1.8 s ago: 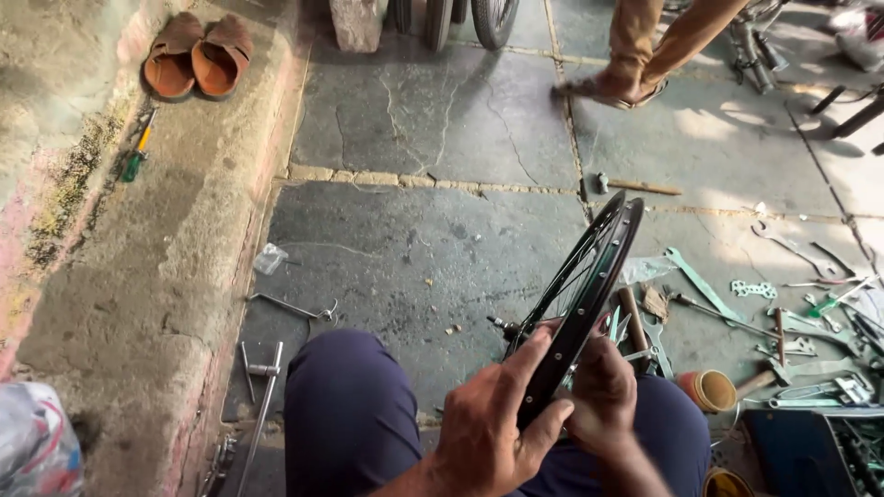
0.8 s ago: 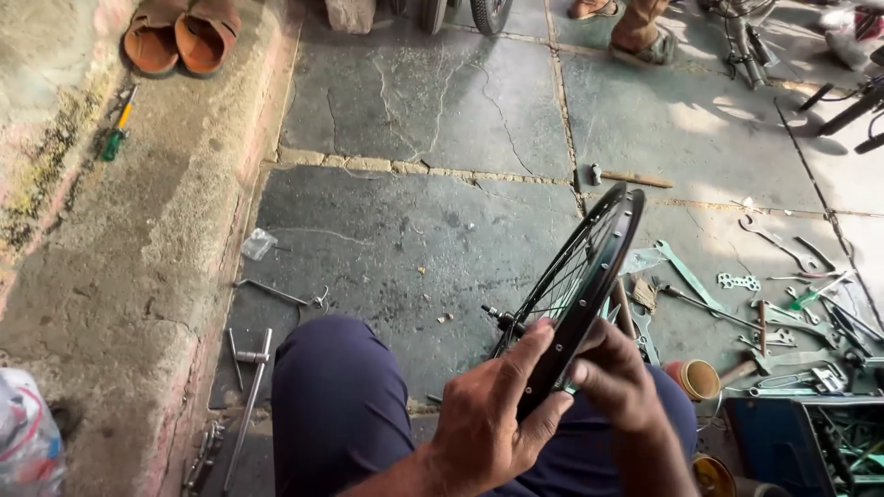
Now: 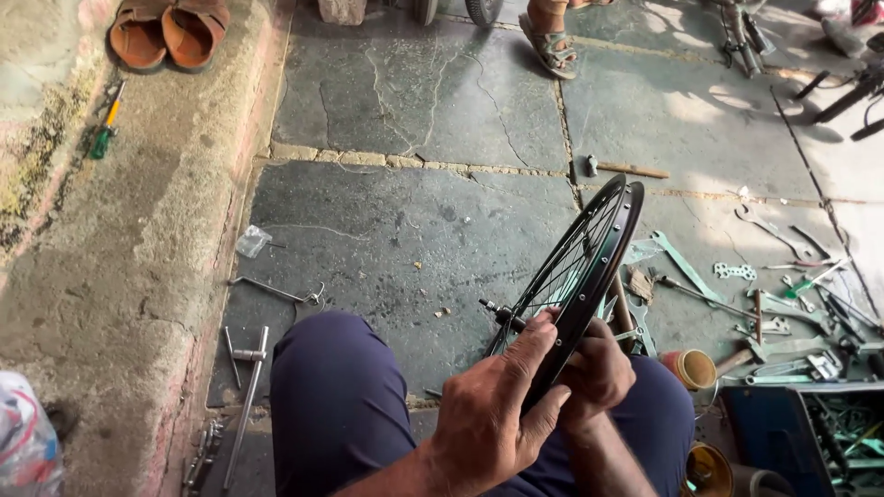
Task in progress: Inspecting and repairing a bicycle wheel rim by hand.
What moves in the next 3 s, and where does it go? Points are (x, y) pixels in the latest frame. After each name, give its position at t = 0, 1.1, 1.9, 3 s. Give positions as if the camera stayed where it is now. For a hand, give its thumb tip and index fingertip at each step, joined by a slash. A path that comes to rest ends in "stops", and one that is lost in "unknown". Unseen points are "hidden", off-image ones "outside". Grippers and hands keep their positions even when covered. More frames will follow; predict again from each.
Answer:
black spoked bicycle wheel: (564, 297) (601, 311) (590, 340) (598, 345)
left hand: (563, 392)/(540, 323) (576, 388)/(564, 327) (578, 313)/(605, 323) (602, 306)/(623, 324)
right hand: (549, 335)/(568, 321) (608, 334)/(601, 287) (589, 322)/(612, 310) (623, 355)/(619, 301)

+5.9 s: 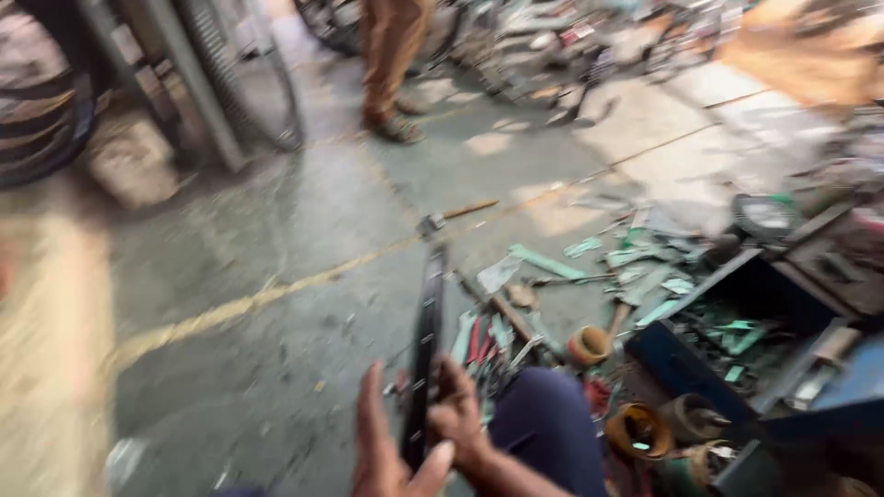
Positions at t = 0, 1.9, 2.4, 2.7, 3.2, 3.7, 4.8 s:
black spoked bicycle wheel: (427, 359) (447, 331) (445, 326) (446, 332) (444, 347) (437, 374) hidden
right hand: (417, 387)/(415, 371) (428, 389)/(429, 366) (425, 391)/(422, 362) (429, 385)/(431, 364) (425, 394)/(434, 364) (424, 389)/(437, 371) unknown

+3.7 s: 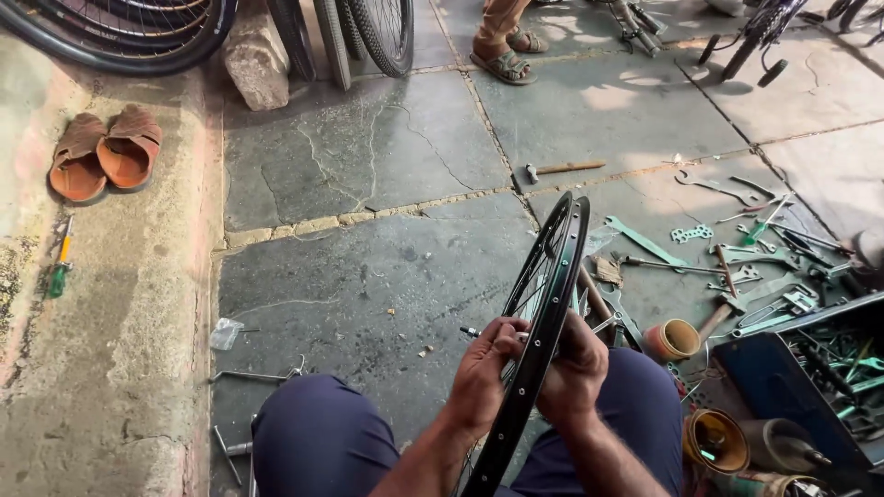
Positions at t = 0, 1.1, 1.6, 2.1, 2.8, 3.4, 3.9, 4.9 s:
black spoked bicycle wheel: (532, 331) hidden hidden (521, 289) (548, 315) (541, 307) (547, 313) (537, 306)

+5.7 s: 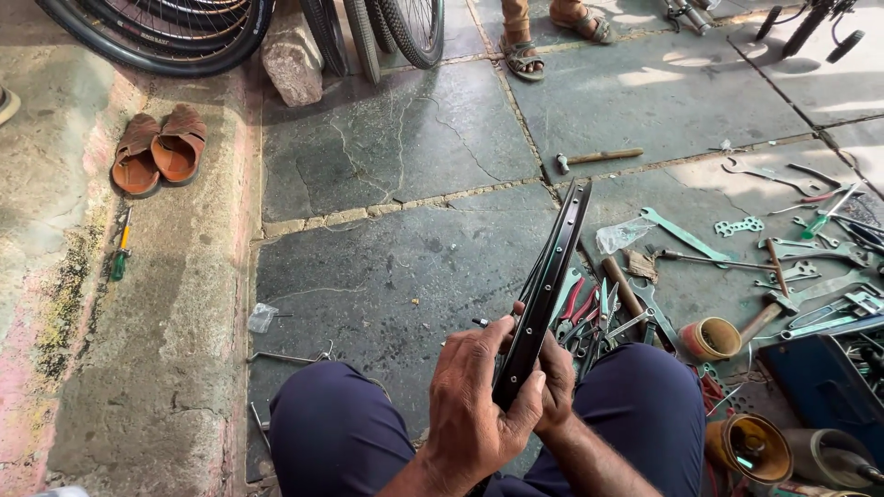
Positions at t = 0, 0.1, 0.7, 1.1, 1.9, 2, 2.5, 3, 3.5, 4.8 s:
black spoked bicycle wheel: (544, 293) (547, 294) (544, 294) (547, 295) (541, 297) (527, 294) (513, 288) (521, 294) stops
left hand: (537, 373)/(504, 319) (540, 373)/(509, 317) (539, 377)/(511, 316) (542, 379)/(513, 318) (528, 398)/(512, 359) (519, 382)/(505, 344) (507, 368)/(478, 318) (518, 380)/(482, 321) (513, 384)/(480, 322) (513, 383)/(486, 319)
right hand: (522, 356)/(512, 323) (539, 356)/(525, 314) (539, 352)/(525, 327) (544, 353)/(540, 323) (544, 331)/(534, 312) (549, 351)/(544, 326) (518, 353)/(508, 325) (514, 358)/(526, 318) (530, 338)/(536, 336) (524, 354)/(500, 337)

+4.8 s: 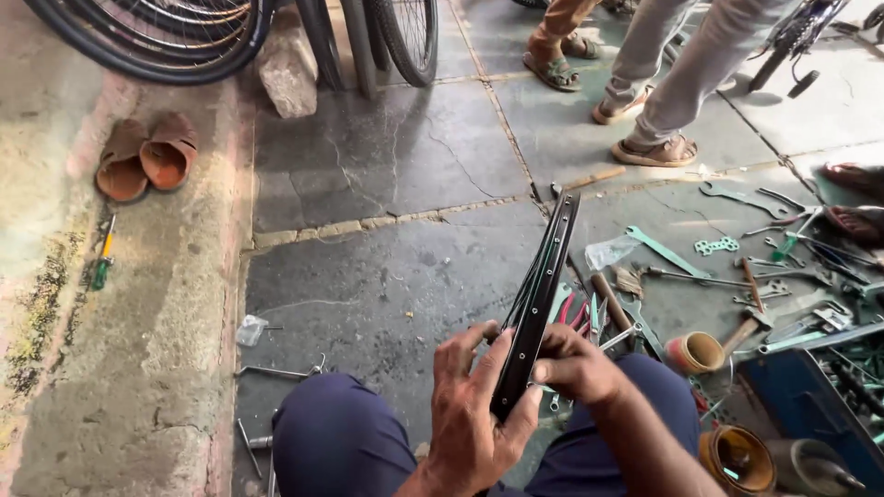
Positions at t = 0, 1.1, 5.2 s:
black spoked bicycle wheel: (536, 311) (555, 316) (546, 299)
left hand: (534, 398)/(507, 335) (548, 407)/(520, 348) unknown
right hand: (536, 372)/(512, 356) (525, 389)/(501, 360) (524, 361)/(532, 360)

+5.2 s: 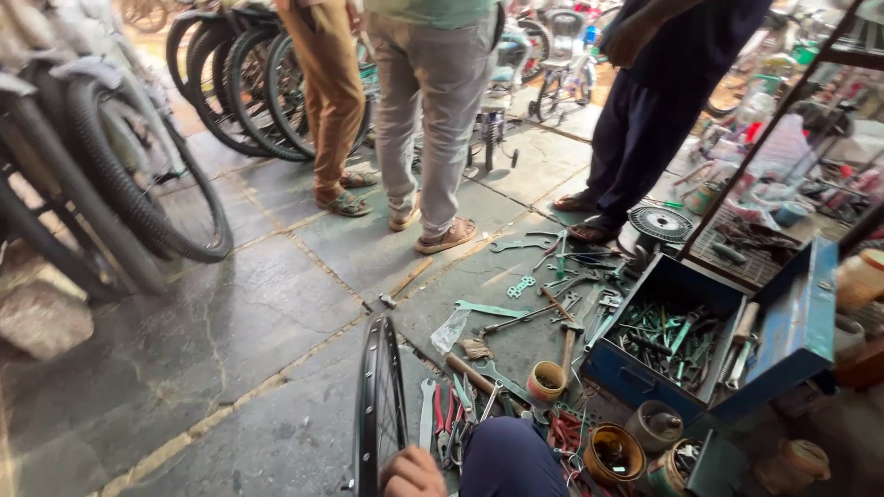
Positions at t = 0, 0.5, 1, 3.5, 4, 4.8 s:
right hand: (387, 484)/(394, 477) (406, 484)/(385, 468) (379, 489)/(392, 486) (369, 488)/(348, 467) (364, 494)/(333, 454) (382, 470)/(386, 455)

